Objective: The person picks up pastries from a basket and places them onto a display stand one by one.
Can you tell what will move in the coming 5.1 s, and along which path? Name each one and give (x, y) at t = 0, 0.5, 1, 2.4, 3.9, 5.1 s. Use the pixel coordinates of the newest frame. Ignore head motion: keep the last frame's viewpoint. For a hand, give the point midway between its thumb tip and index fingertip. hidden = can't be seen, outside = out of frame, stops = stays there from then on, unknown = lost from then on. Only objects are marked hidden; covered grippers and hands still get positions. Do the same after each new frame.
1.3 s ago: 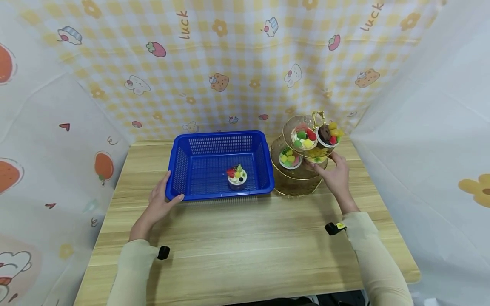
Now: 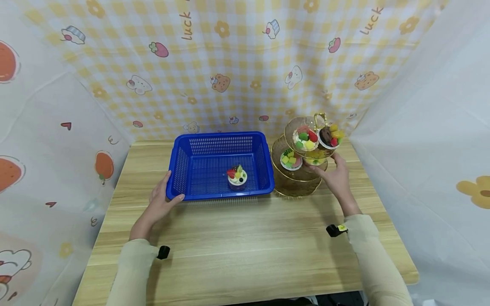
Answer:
white cream cupcake with strawberry and blueberry: (237, 177) (237, 177) (237, 177) (237, 177) (235, 179) (227, 170)
right hand: (317, 158) (317, 173) (277, 184) (227, 168) (232, 178) (226, 170)

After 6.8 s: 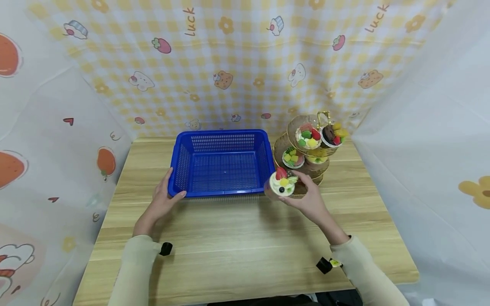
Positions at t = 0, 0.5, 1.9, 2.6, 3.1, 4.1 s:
white cream cupcake with strawberry and blueberry: (282, 184) (295, 197) (289, 185) (289, 177) stops
right hand: (283, 185) (294, 198) (289, 188) (289, 179) stops

